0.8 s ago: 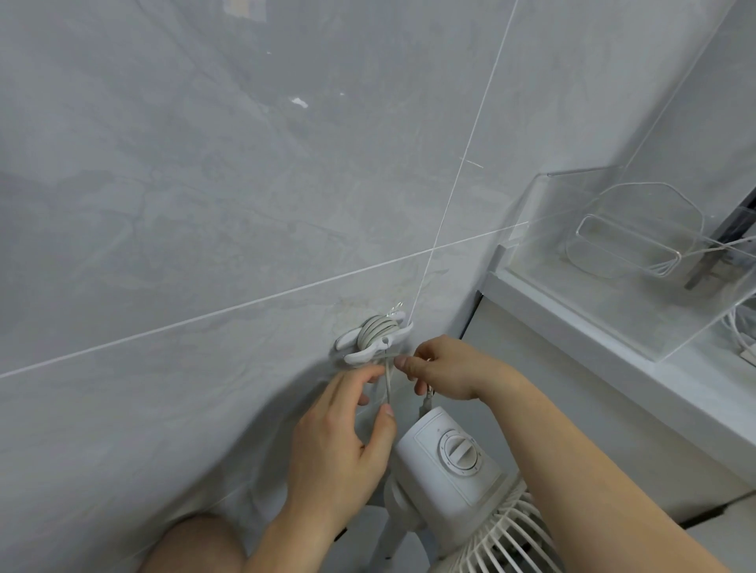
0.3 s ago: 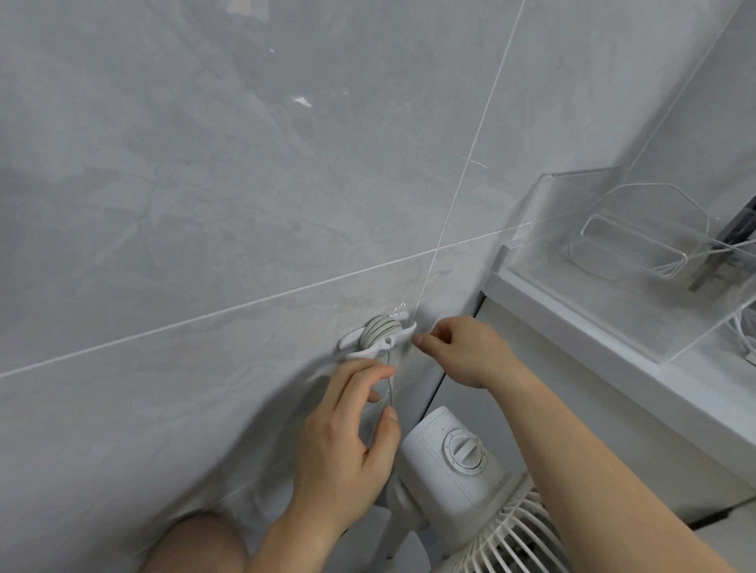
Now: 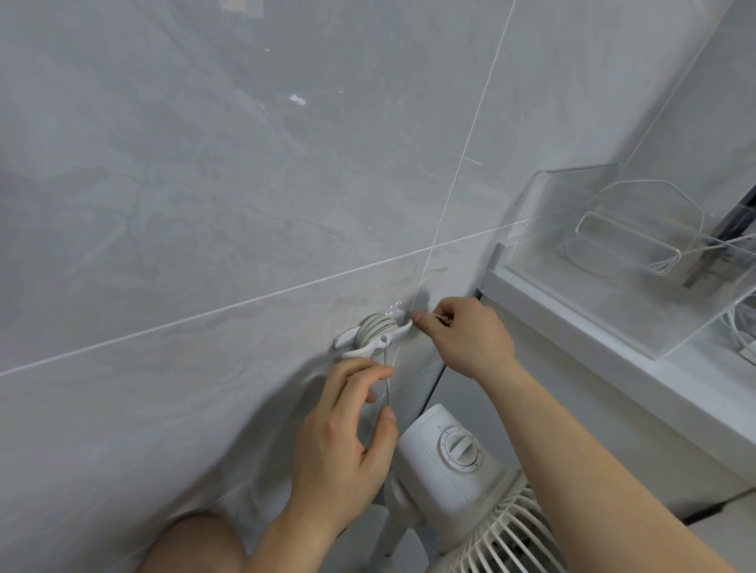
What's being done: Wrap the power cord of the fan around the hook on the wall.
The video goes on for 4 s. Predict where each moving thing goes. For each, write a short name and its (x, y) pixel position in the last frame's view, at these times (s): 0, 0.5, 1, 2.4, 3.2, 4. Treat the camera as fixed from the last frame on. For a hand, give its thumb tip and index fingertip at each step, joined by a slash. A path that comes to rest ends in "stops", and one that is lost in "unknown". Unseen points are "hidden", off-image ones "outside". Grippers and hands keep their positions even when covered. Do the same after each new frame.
white power cord with plug: (376, 326) (375, 325) (371, 328) (354, 332) (345, 345) (348, 354)
left hand: (386, 413)/(395, 375) (389, 416)/(397, 375) (386, 394)/(391, 356) (349, 350)/(337, 338) (337, 358)/(330, 357) (347, 366)/(344, 374)
right hand: (415, 308)/(440, 334) (414, 283)/(424, 325) (387, 309)/(394, 343) (385, 338)/(363, 335) (366, 378)/(363, 354) (357, 352)/(367, 350)

